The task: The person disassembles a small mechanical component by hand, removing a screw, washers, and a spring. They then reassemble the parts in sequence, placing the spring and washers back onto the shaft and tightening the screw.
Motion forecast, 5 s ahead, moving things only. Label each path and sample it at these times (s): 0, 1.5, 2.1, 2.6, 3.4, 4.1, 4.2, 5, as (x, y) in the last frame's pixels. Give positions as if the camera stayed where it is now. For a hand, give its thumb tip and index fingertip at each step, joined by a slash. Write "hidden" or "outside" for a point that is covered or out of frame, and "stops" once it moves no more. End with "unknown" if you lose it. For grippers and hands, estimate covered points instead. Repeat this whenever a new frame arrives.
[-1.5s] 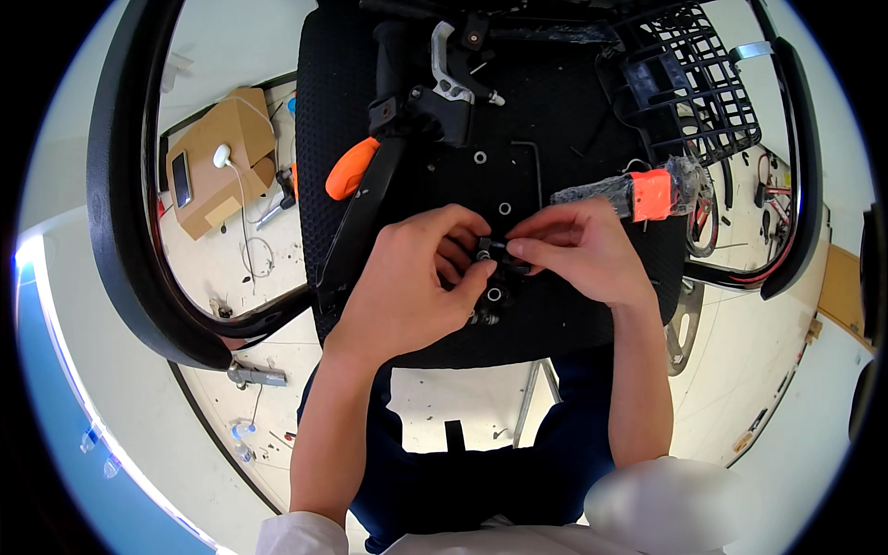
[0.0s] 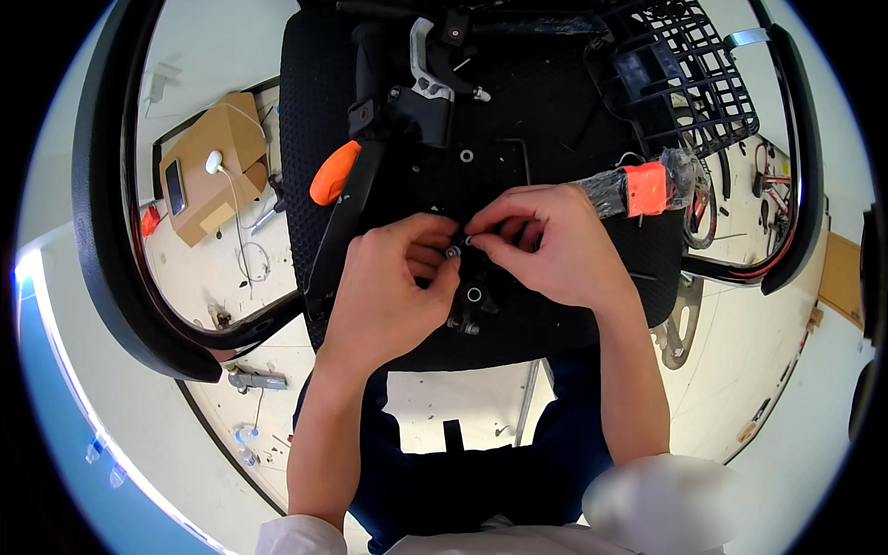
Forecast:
small silver washer: (469, 240) hidden hidden hidden (454, 254) (478, 200) (480, 196) (478, 223)
small silver washer: (466, 155) (463, 246) (457, 242) (458, 249) (489, 215) (489, 198) (491, 194) (499, 214)
left hand: (449, 265)/(453, 232) (455, 251)/(455, 237) (451, 252)/(454, 238) (447, 249)/(454, 240) (446, 250)/(454, 235) (473, 215)/(472, 187) (476, 212)/(476, 184) (475, 238)/(464, 209)
right hand: (489, 243)/(481, 230) (488, 247)/(477, 236) (477, 244)/(467, 230) (477, 249)/(467, 235) (502, 220)/(495, 199) (500, 198)/(488, 178) (503, 194)/(490, 174) (510, 219)/(499, 187)

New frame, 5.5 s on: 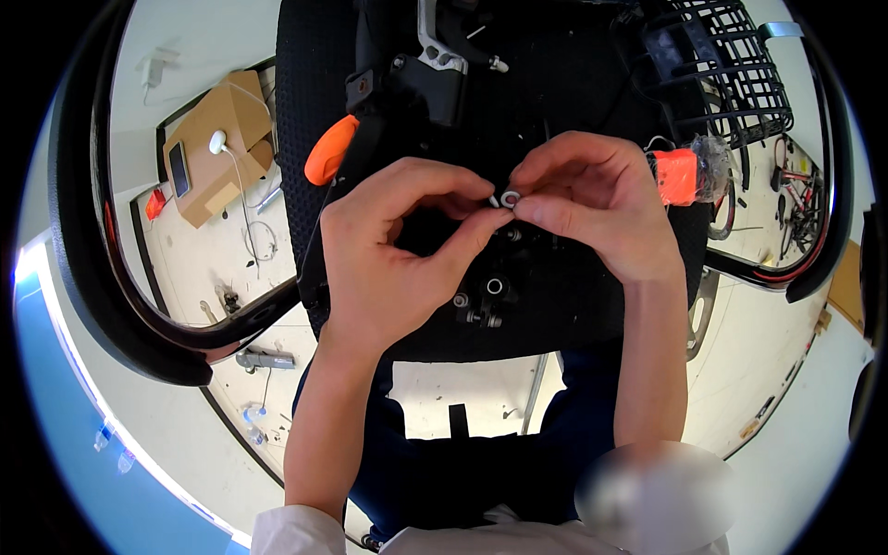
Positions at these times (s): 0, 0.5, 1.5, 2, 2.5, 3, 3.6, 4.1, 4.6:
small silver washer: (494, 201) (491, 202) (486, 204) hidden hidden hidden (497, 212) (486, 214) (474, 226)
small silver washer: (511, 198) (494, 202) (490, 201) hidden hidden hidden (503, 209) (494, 211) (483, 226)
left hand: (484, 215)/(477, 185) (483, 212)/(481, 190) (485, 215)/(477, 186) (476, 203)/(474, 181) (472, 241)/(470, 214) (496, 228)/(500, 195) (489, 227)/(489, 195) (483, 227)/(487, 202) (468, 238)/(478, 217)
right hand: (526, 209)/(518, 173) (506, 213)/(504, 186) (513, 205)/(511, 175) (499, 202)/(503, 186) (520, 178)/(527, 167) (506, 209)/(501, 167) (523, 212)/(504, 164) (509, 215)/(497, 179) (508, 244)/(501, 221)

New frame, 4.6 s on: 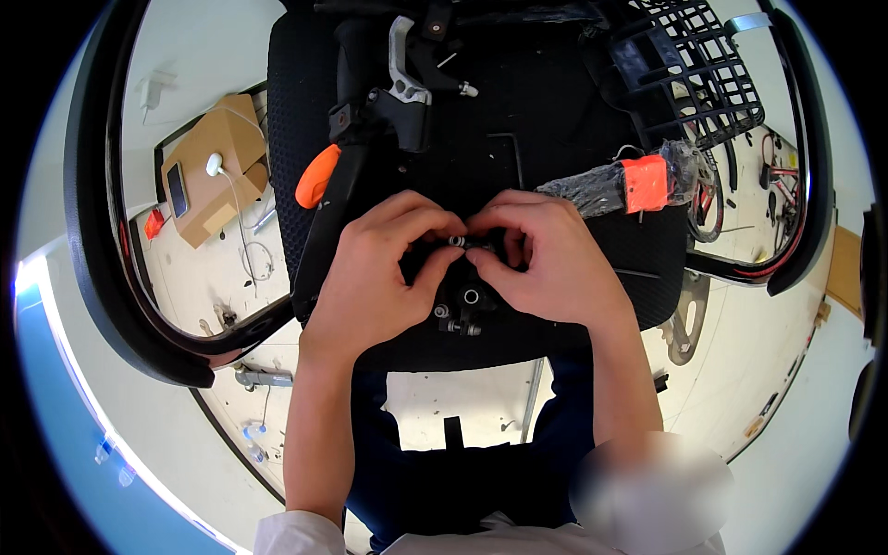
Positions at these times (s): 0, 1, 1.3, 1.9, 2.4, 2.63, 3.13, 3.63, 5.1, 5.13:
black brake caliper: (468, 287) (475, 288) (484, 289) (473, 287) (473, 287) (475, 286) (474, 287) (472, 286) (439, 238) (439, 238)
small silver washer: (452, 241) (473, 247) (477, 247) hidden hidden hidden hidden hidden hidden hidden
small silver washer: (461, 241) (478, 245) (482, 246) hidden hidden hidden hidden hidden hidden hidden
left hand: (448, 253)/(456, 233) (462, 255)/(469, 235) (471, 260)/(471, 237) (453, 268)/(449, 239) (451, 269)/(448, 245) (458, 271)/(454, 251) (460, 274)/(455, 254) (461, 271)/(456, 252) (455, 240)/(435, 216) (455, 239)/(435, 214)
right hand: (485, 257)/(478, 236) (494, 254)/(485, 236) (494, 253)/(485, 234) (486, 257)/(482, 239) (490, 255)/(486, 238) (491, 254)/(485, 237) (489, 255)/(489, 240) (489, 255)/(486, 239) (493, 236)/(494, 215) (491, 234)/(493, 213)

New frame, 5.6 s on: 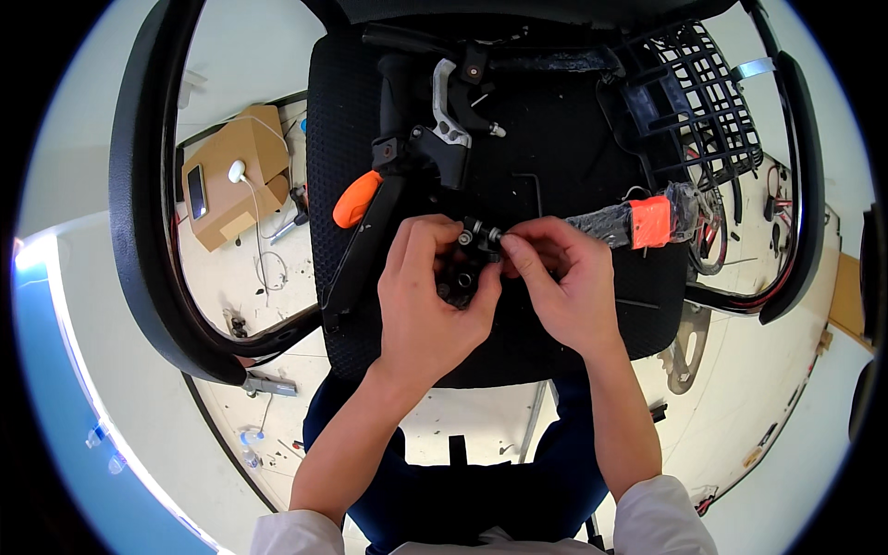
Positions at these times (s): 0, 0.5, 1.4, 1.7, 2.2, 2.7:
black brake caliper: (469, 259) (495, 273) (507, 274) (498, 271) stops
left hand: (480, 264)/(462, 235) (476, 252)/(480, 231) (482, 272)/(491, 251) (477, 256)/(485, 235) (471, 246)/(479, 229) (472, 253)/(482, 237)
right hand: (508, 245)/(510, 239) (527, 242)/(518, 235) (527, 238)/(524, 258) (525, 240)/(524, 261) (522, 241)/(520, 250) (520, 251)/(519, 254)

